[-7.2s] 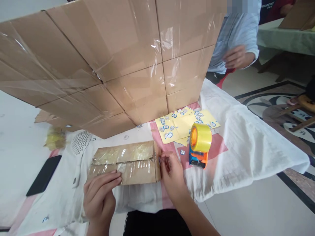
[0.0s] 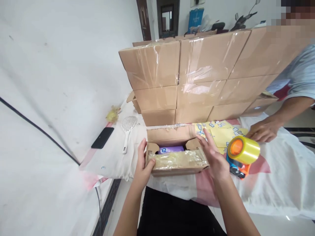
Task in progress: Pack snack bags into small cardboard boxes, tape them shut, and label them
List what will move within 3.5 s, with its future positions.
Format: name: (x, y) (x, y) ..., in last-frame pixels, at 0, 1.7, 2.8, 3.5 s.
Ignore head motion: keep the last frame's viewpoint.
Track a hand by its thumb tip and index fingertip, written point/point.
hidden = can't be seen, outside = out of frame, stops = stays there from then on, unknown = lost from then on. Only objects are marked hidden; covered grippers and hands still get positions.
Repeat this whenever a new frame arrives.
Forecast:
small taped cardboard box: (176, 156) (170, 153) stops
tape dispenser with yellow roll: (242, 155) (232, 181) (238, 180) (258, 216)
left hand: (152, 157)/(145, 141) (227, 202)/(229, 206) (227, 227)/(223, 224) (204, 217)/(214, 228)
right hand: (208, 150)/(203, 132) (254, 183)/(233, 189) (269, 179)/(255, 175) (306, 222)/(274, 219)

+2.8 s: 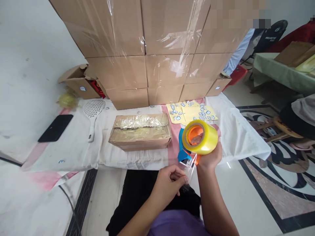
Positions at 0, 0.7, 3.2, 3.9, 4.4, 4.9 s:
tape dispenser with yellow roll: (197, 142) (203, 159) (232, 121) stops
strip of clear tape: (190, 167) hidden (125, 132) (138, 146) (140, 123) (141, 128)
left hand: (188, 178)/(186, 178) (171, 177)/(178, 182) (119, 129)/(120, 130) (129, 142)/(126, 131) (135, 140)/(140, 130) (143, 146)/(143, 136)
right hand: (217, 135)/(209, 136) (234, 157)/(216, 160) (242, 112)/(253, 116) (149, 144)/(144, 149) (143, 120)/(144, 123) (142, 124)/(145, 126)

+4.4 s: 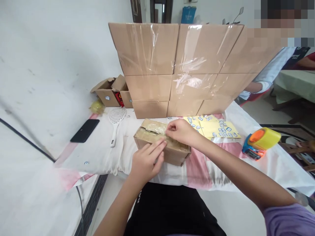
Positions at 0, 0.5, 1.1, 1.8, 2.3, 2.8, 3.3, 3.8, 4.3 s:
small blue and white label sticker: hidden hidden hidden hidden (196, 132) (203, 129) (189, 143) (189, 150) (187, 150)
left hand: (159, 152)/(166, 142) (166, 159)/(167, 149) (169, 155)/(168, 147) (168, 157)/(167, 149) (167, 156)/(167, 148) (167, 156)/(166, 149) (167, 155)/(165, 149) (169, 154)/(165, 148) (169, 154)/(166, 146)
right hand: (167, 133)/(167, 135) (164, 136)/(167, 138) (165, 134)/(168, 136) (202, 126)/(199, 124) (197, 134)/(196, 132) (203, 131)/(201, 132) (193, 141)/(190, 138) (191, 151)/(191, 148) (189, 149)/(188, 150)

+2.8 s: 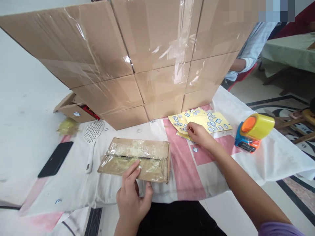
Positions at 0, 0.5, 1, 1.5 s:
small taped cardboard box: (136, 160) (139, 158) (142, 157) (144, 155)
small blue and white label sticker: (188, 129) (172, 153) (172, 163) (170, 162)
right hand: (189, 130)/(187, 132) (176, 148)/(172, 145) (174, 163)/(174, 159) (172, 161)/(171, 162)

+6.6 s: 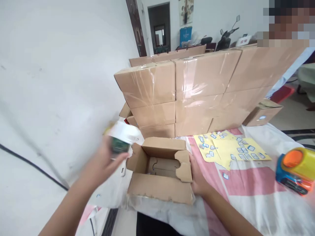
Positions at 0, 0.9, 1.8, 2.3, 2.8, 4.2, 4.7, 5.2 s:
small taped cardboard box: (160, 170) (161, 174) (164, 169) (165, 175) hidden (166, 176) stops
tape dispenser with yellow roll: (297, 170) (297, 170) (297, 170) (297, 170) (300, 169) (225, 199) (219, 195) hidden
green and white snack bag: (123, 138) (162, 174) hidden hidden hidden hidden hidden hidden
left hand: (126, 149)/(120, 134) (151, 177)/(151, 166) (149, 172)/(134, 159) (155, 175)/(147, 155) unknown
right hand: (178, 184)/(184, 150) (181, 188)/(187, 152) (194, 192)/(188, 159) (187, 169)/(184, 152) (313, 184)/outside (253, 212)/(235, 217) (240, 200)/(232, 212) unknown

